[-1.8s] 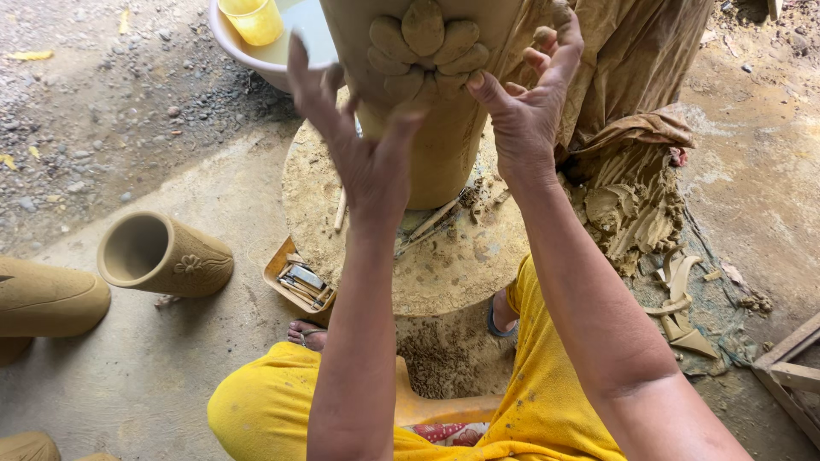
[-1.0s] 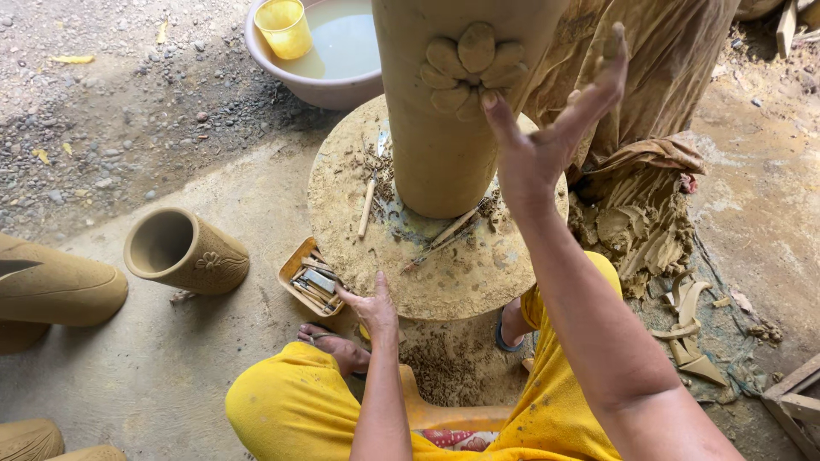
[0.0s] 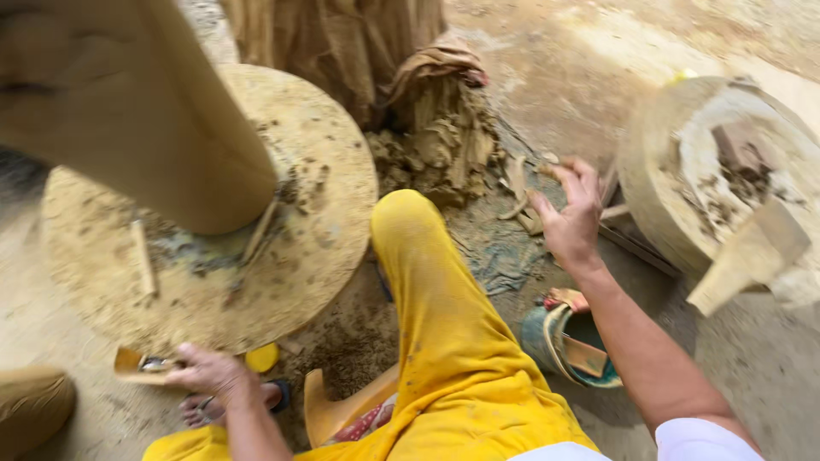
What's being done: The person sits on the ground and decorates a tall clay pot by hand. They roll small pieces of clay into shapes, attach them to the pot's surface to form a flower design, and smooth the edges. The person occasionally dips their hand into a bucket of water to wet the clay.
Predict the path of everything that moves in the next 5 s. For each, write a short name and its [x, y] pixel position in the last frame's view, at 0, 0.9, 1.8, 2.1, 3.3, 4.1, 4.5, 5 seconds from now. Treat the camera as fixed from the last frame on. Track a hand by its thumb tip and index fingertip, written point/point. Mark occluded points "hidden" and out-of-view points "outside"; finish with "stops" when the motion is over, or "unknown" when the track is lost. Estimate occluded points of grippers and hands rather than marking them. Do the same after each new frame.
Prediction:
small lump of clay: hidden hidden hidden [468, 158] [320, 380] [312, 349] [252, 384] [292, 364]
left hand: [170, 336]/[164, 354] [241, 373]/[168, 370] [235, 413]/[154, 424] [227, 428]/[149, 431] [271, 345]/[269, 308] [292, 365]/[292, 334] [255, 338]/[248, 321] [274, 362]/[276, 349]
right hand: [532, 198]/[547, 172] [386, 234]/[380, 221] [452, 151]/[462, 144] [463, 155]/[463, 150] [339, 385]/[324, 380] [465, 275]/[439, 247] [612, 295]/[614, 288] [568, 328]/[580, 319]

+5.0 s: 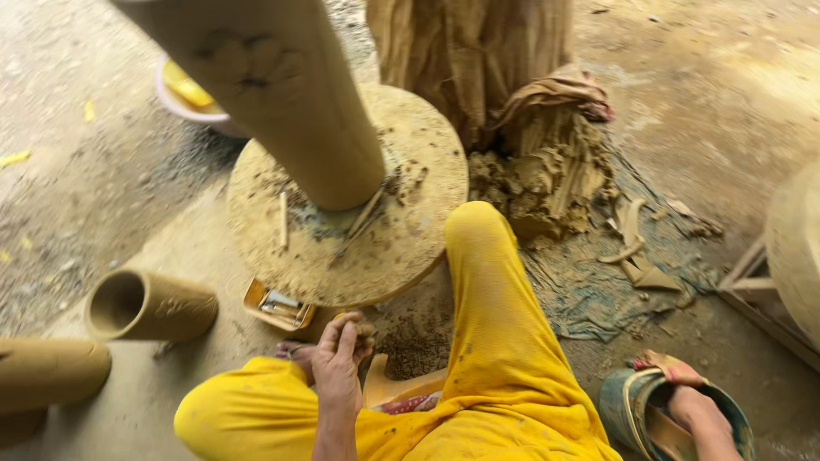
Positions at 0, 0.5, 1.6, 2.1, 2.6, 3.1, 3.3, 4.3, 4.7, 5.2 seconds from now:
left hand: [349, 327]/[353, 318] [361, 322]/[362, 314] [398, 332]/[372, 297] [401, 336]/[380, 300] [405, 339]/[384, 301] [412, 340]/[388, 302] stops
right hand: [658, 398]/[678, 393] [672, 380]/[689, 382] [355, 138]/[327, 113] [349, 114]/[304, 57] [357, 122]/[313, 59] [312, 46]/outside [317, 55]/outside [302, 127]/[299, 60] [306, 93]/[319, 50] [296, 67]/outside

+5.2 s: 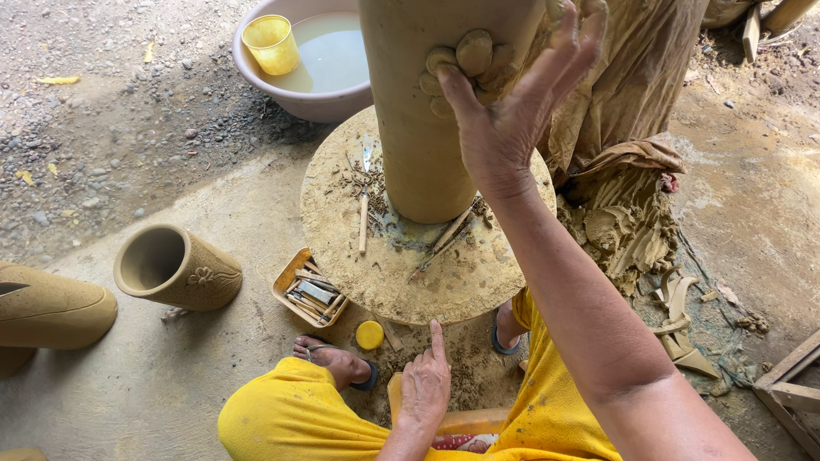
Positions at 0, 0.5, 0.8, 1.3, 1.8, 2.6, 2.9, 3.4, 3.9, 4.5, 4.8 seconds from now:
left hand: [444, 366]/[429, 322] [443, 364]/[429, 321] [442, 364]/[429, 320] [448, 365]/[429, 322] [448, 367]/[430, 322] [436, 377]/[426, 335] [402, 392]/[401, 360] [396, 372]/[391, 340] [394, 370]/[387, 340] [405, 369]/[398, 344] [413, 370]/[407, 346]
right hand: [447, 74]/[573, 22] [458, 90]/[572, 34] [442, 99]/[538, 22] [470, 112]/[583, 34] [464, 124]/[522, 22] [666, 251]/[673, 247] outside/[664, 458] outside outside outside outside

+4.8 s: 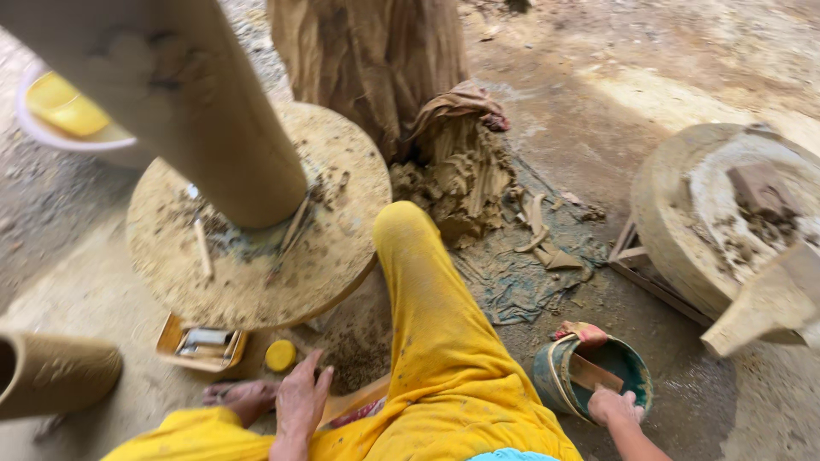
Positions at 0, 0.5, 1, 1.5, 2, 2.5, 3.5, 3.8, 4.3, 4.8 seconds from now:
left hand: [329, 369]/[317, 349] [337, 366]/[325, 347] [341, 364]/[338, 352] [350, 360]/[338, 338] [352, 372]/[341, 349] [357, 374]/[346, 350] stops
right hand: [594, 401]/[589, 390] [594, 397]/[608, 376] [594, 392]/[610, 397] [538, 260]/[547, 267] [246, 155]/[252, 79] [221, 146]/[239, 61] [247, 120]/[214, 70] [241, 110]/[205, 72] [217, 120]/[211, 64] [205, 129]/[180, 57]

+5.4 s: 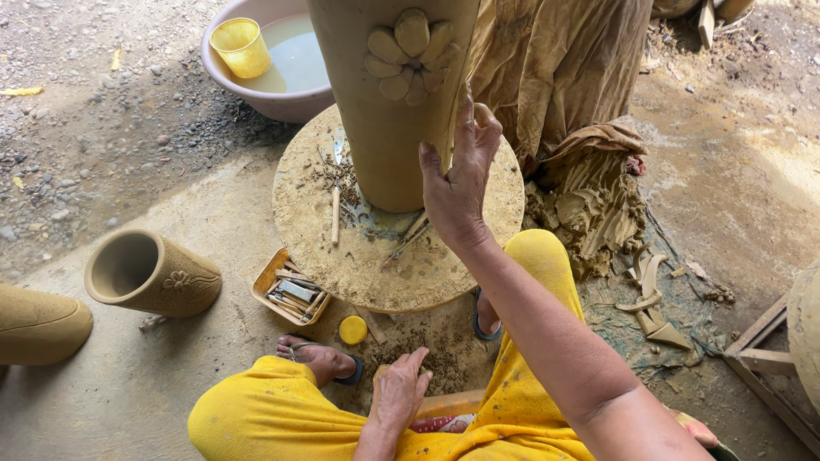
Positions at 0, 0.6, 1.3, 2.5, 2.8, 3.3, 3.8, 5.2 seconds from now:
left hand: [429, 374]/[423, 347] [428, 375]/[423, 347] [429, 377]/[423, 349] [430, 382]/[424, 353] [434, 380]/[428, 351] [436, 378]/[429, 349] [433, 378]/[428, 349] [427, 376]/[426, 364]
right hand: [424, 141]/[469, 80] [402, 121]/[426, 68] [457, 61]/[547, 22] [431, 109]/[530, 33] [456, 108]/[478, 28] [452, 101]/[437, 10] unknown

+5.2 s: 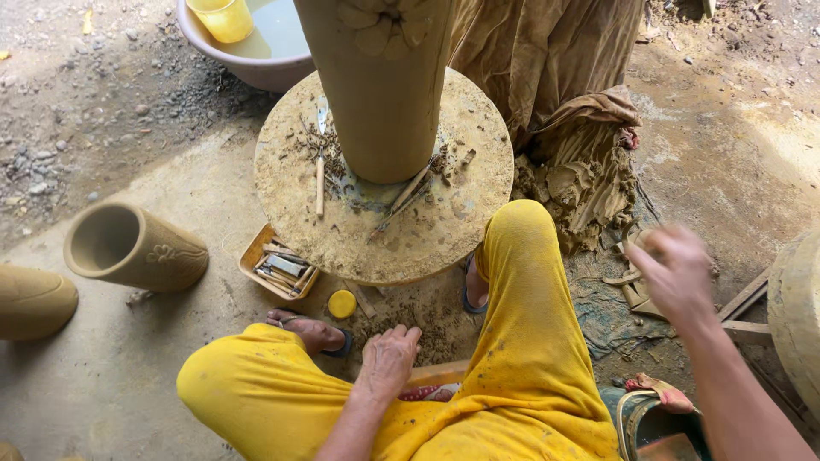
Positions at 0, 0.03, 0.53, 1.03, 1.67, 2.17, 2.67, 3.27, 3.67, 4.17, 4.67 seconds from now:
right hand: [625, 257]/[635, 255] [602, 241]/[604, 228] [399, 106]/[430, 51] [381, 94]/[423, 36] [430, 74]/outside [433, 50]/outside [415, 64]/outside [425, 99]/[391, 47] [425, 87]/[399, 27] [440, 77]/outside [445, 46]/outside

